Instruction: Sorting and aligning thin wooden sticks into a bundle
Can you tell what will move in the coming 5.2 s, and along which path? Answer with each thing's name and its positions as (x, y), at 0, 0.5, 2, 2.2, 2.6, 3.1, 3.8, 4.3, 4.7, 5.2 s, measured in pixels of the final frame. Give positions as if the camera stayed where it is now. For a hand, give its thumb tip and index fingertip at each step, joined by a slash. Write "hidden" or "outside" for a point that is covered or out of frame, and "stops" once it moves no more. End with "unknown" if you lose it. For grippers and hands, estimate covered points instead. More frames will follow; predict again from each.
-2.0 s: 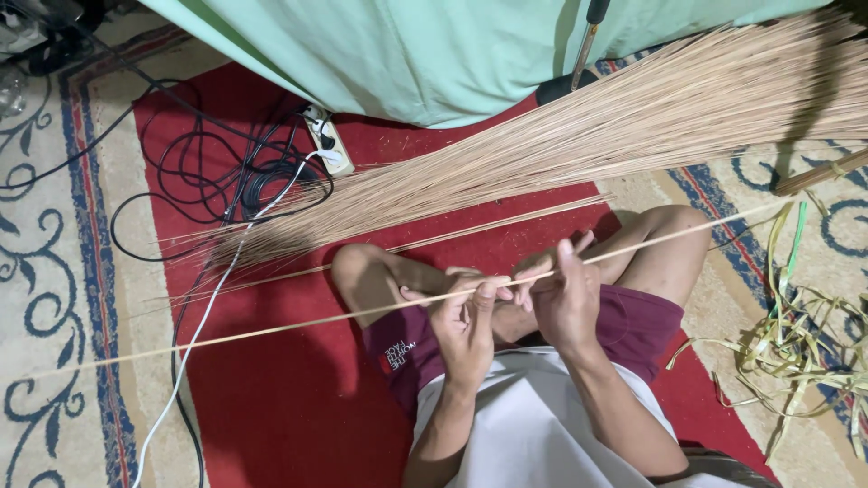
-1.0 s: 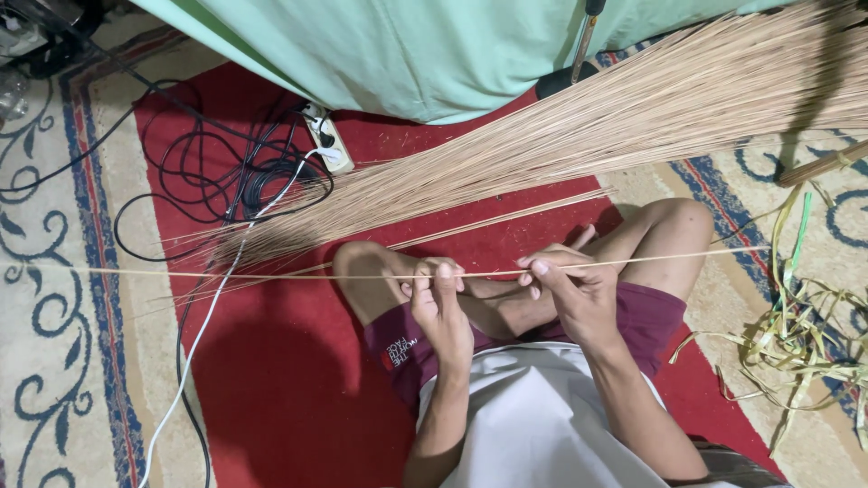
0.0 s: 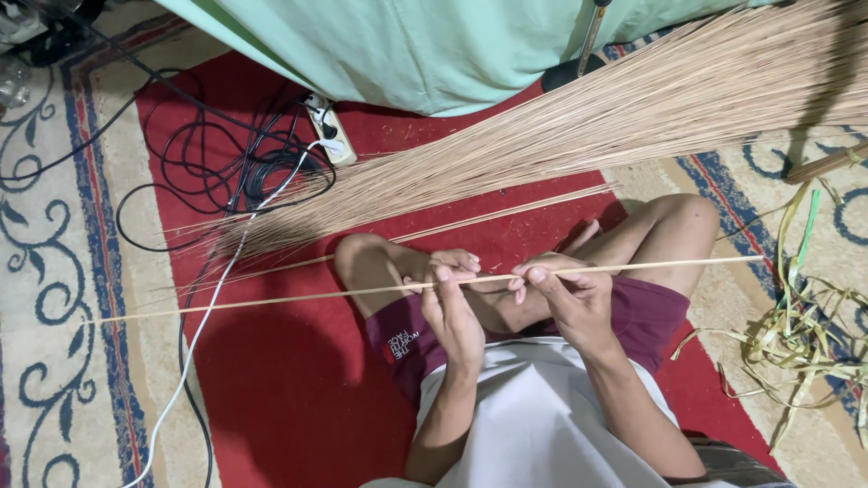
thin wooden stick: (414, 286) (432, 270) (397, 274) (407, 275) (348, 273) (339, 290) (281, 328) (275, 295) (300, 259) (404, 239)
left hand: (440, 270)/(466, 282) (474, 261)/(485, 259) (449, 259)/(463, 257) (461, 260)/(476, 260) (452, 257)/(473, 255) (457, 257)/(484, 257) (467, 261)/(503, 257) (464, 254)/(485, 253) (411, 237)/(433, 230) (294, 237)/(308, 235)
right hand: (524, 271)/(512, 275) (555, 253)/(542, 255) (537, 270)/(534, 247) (550, 248)/(538, 216) (534, 240)/(531, 225) (576, 222)/(554, 217) (552, 236)/(537, 235) (546, 241)/(535, 239) (570, 213)/(561, 229) (633, 176)/(634, 186)

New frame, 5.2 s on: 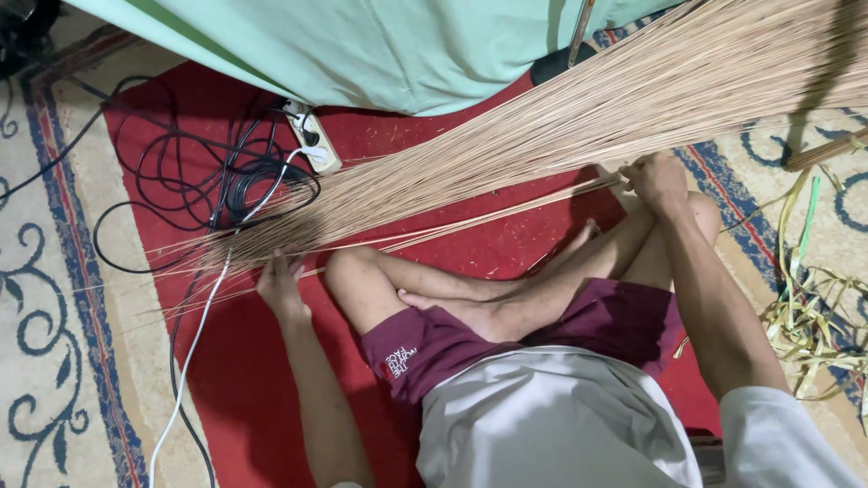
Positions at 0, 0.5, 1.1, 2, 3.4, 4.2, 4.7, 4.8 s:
left hand: (277, 252)/(291, 248) (297, 250)/(300, 260) (429, 240)/(424, 222) stops
right hand: (628, 168)/(629, 179) (609, 169)/(628, 170) (547, 202)/(551, 196) (547, 203)/(547, 189) (544, 203)/(547, 193) (548, 196)/(550, 193) (549, 210)/(549, 193) (547, 200)/(550, 194)

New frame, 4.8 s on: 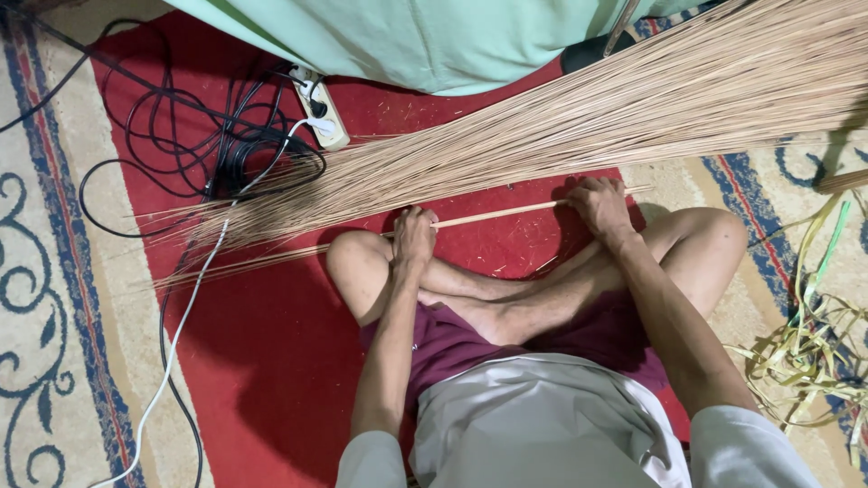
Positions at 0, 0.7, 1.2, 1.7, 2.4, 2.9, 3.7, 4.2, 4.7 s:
thin wooden stick: hidden hidden (650, 159) (648, 179) (640, 205) (630, 236) (591, 270) (574, 271) (524, 285)
left hand: (434, 230)/(435, 223) (440, 212)/(428, 199) (399, 214)/(407, 204) (352, 256)/(343, 238) (379, 269)/(309, 265) (369, 299)/(396, 281) (407, 314)/(442, 302) (434, 316)/(465, 303) (390, 314)/(425, 299)
right hand: (566, 204)/(570, 198) (574, 156)/(571, 166) (645, 138)/(642, 146) (625, 165)/(622, 166) (529, 216)/(518, 219) (495, 255)/(483, 260) (514, 275)/(497, 259) (506, 281)/(492, 259) (515, 272)/(506, 250)

